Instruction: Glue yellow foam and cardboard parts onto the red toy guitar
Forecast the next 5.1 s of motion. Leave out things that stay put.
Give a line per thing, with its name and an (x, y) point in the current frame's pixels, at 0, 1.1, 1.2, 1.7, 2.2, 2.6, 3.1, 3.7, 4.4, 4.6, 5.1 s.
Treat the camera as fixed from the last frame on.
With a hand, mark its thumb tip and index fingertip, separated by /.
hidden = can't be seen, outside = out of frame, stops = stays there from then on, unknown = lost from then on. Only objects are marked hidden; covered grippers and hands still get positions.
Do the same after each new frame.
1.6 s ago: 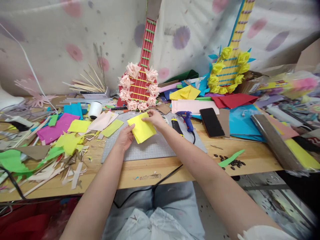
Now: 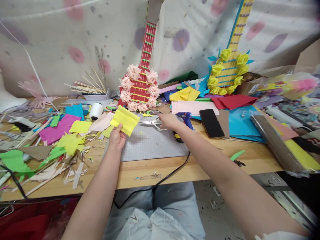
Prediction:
folded yellow sheet: (125, 120) (118, 122) (118, 122) (126, 121) (127, 121) (126, 121) (126, 121) (127, 121) (126, 120) (126, 120) (130, 121)
white-handled scissors: (153, 123) (149, 131) (150, 132) (149, 128) (147, 128) (147, 127) stops
right hand: (161, 126)/(160, 121) (151, 119)/(150, 144) (152, 120)/(150, 145) (149, 121)/(149, 139) (147, 128)/(149, 139) (147, 130)/(150, 138) (145, 132)/(151, 135) (146, 128)/(149, 136) (146, 132)/(153, 132) (146, 132)/(153, 132) (146, 129)/(149, 135)

